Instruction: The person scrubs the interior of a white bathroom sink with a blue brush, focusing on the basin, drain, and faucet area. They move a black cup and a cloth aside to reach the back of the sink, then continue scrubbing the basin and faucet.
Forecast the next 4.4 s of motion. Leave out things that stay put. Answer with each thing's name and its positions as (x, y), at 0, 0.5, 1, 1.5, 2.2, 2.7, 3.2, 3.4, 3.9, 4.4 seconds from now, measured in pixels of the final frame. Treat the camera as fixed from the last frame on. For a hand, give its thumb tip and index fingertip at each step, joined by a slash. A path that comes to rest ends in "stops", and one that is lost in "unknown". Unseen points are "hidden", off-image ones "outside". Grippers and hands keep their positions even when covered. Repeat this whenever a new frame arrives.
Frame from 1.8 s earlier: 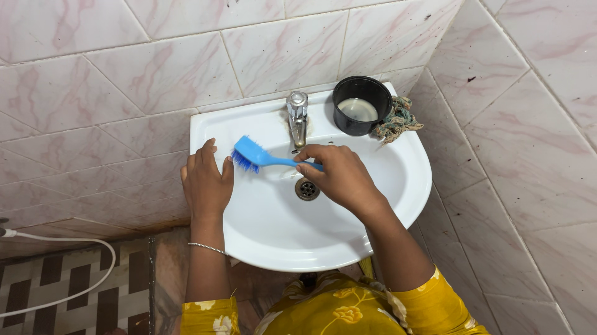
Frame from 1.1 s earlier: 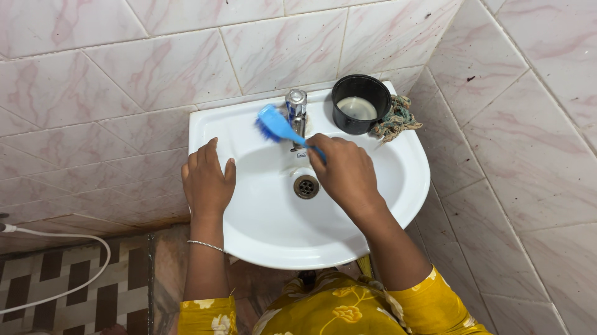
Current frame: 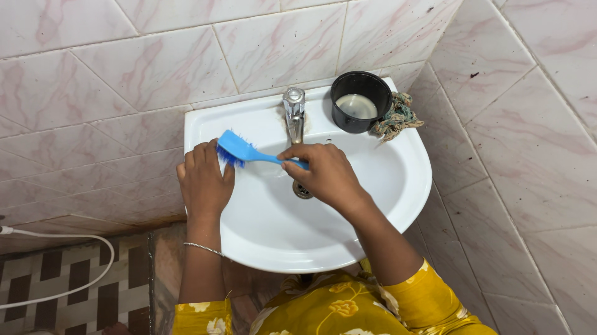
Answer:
blue scrub brush: (265, 157) (266, 136) (273, 129) (273, 157) (325, 114) (332, 123) (334, 132) (334, 123) (336, 132) (339, 127)
left hand: (231, 163)/(214, 141) (230, 163)/(208, 137) (231, 164)/(208, 135) (231, 165)/(209, 137) (257, 160)/(229, 124) (320, 158)/(288, 83) (313, 166)/(277, 80) stops
right hand: (288, 162)/(287, 156) (279, 154)/(279, 144) (285, 153)/(286, 140) (295, 171)/(292, 163) (338, 142)/(336, 125) (343, 144)/(344, 131) (344, 151)/(345, 140) (344, 138)/(347, 129) (347, 149)/(347, 139) (352, 143)/(353, 135)

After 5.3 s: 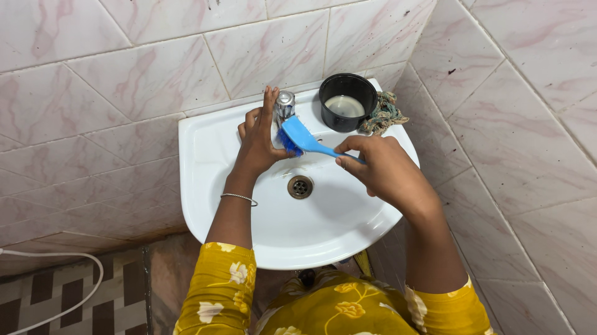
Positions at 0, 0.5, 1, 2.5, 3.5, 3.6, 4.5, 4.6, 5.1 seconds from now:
blue scrub brush: (325, 150) (333, 120) (325, 129) (319, 132) (310, 137) (309, 136) (315, 138) (317, 133) (316, 132)
right hand: (335, 162)/(335, 155) (346, 137)/(346, 128) (331, 142)/(333, 133) (330, 147)/(331, 140) (317, 149)/(319, 141) (316, 150)/(317, 140) (326, 154)/(326, 145) (323, 146)/(324, 138) (322, 142)/(324, 133)

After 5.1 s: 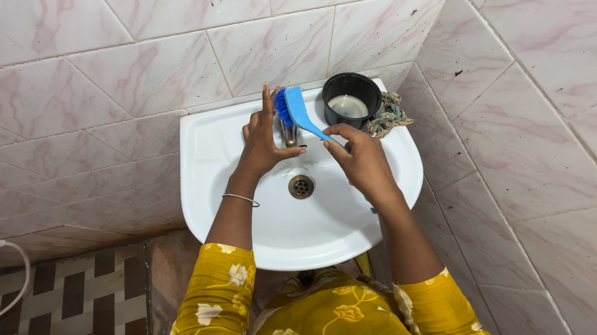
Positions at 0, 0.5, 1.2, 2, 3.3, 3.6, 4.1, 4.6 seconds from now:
blue scrub brush: (318, 133) (320, 141) (321, 139) (329, 140) (330, 139) (325, 145) (333, 137) (329, 140)
right hand: (324, 143)/(326, 135) (330, 156)/(331, 147) (333, 153)/(332, 145) (338, 151)/(336, 142) (337, 152)/(336, 141) (333, 156)/(331, 146) (341, 149)/(340, 138) (337, 151)/(335, 143)

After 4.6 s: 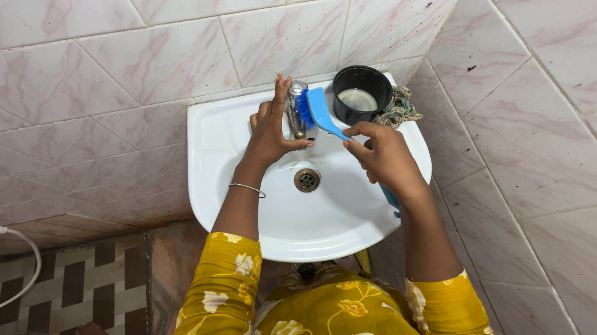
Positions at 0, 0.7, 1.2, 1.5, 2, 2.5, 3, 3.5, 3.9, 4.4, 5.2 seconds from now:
blue scrub brush: (339, 133) (330, 129) (330, 145) (329, 140) (326, 148) (333, 135) (327, 140) (331, 145) (330, 135) (397, 111) (387, 112)
left hand: (315, 154)/(277, 76) (315, 154)/(276, 77) (314, 154)/(277, 78) (314, 154)/(277, 78) (312, 155)/(277, 78) (313, 154)/(278, 79) (315, 155)/(277, 80) (312, 155)/(277, 79) (313, 156)/(277, 78) (345, 138)/(323, 59) (362, 125)/(336, 50)
right hand: (346, 144)/(344, 136) (337, 140)/(335, 135) (337, 155)/(333, 151) (335, 150)/(333, 146) (334, 159)/(332, 154) (342, 148)/(338, 144) (335, 149)/(331, 149) (342, 160)/(338, 151) (338, 159)/(333, 136) (401, 128)/(394, 105) (389, 115)/(372, 104)

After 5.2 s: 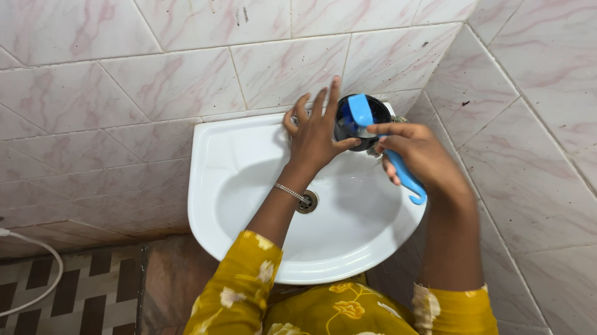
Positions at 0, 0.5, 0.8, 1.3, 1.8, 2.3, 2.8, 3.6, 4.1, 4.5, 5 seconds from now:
blue scrub brush: (381, 140) (287, 161) (268, 161) (274, 162) (282, 163) (273, 162) (264, 161) (264, 163) (264, 171) (264, 182) (269, 183)
left hand: (357, 149)/(336, 81) (252, 162)/(218, 122) (254, 169)/(222, 134) (255, 173)/(219, 130) (258, 173)/(220, 127) (260, 173)/(216, 127) (260, 172)/(212, 127) (234, 141)/(201, 125) (204, 130)/(194, 123) (209, 129)/(205, 124) (228, 133)/(223, 130)
right hand: (382, 143)/(367, 131) (293, 174)/(283, 146) (271, 172)/(267, 156) (276, 175)/(276, 158) (282, 177)/(287, 158) (269, 176)/(270, 157) (262, 174)/(265, 153) (268, 176)/(264, 160) (267, 186)/(265, 169) (271, 195)/(267, 179) (273, 200)/(272, 185)

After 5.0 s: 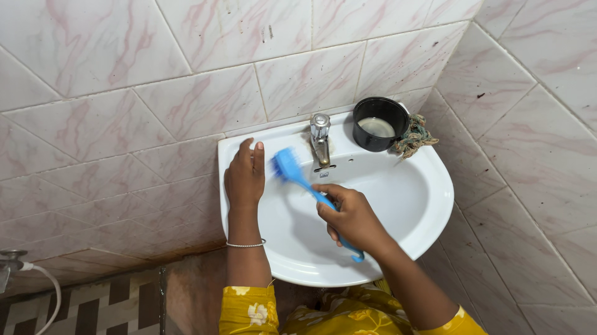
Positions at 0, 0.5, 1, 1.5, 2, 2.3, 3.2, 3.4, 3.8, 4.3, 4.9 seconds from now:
blue scrub brush: (311, 190) (321, 189) (337, 177) (337, 183) (331, 191) (328, 193) (316, 190) (311, 196) (319, 182) (310, 194) (303, 201)
left hand: (261, 144)/(252, 142) (269, 147)/(261, 144) (266, 156)/(264, 152) (265, 159)/(265, 154) (264, 157)/(263, 152) (264, 156)/(264, 151) (247, 141)/(241, 137) (241, 141)/(236, 138) (241, 141)/(236, 137) (242, 140)/(237, 138) (247, 143)/(245, 145)
right hand: (318, 207)/(312, 191) (324, 204)/(321, 188) (344, 190)/(334, 173) (344, 198)/(336, 180) (343, 205)/(333, 192) (339, 207)/(329, 197) (337, 222)/(319, 188) (328, 219)/(314, 192) (334, 212)/(324, 184) (326, 219)/(314, 195) (324, 226)/(313, 202)

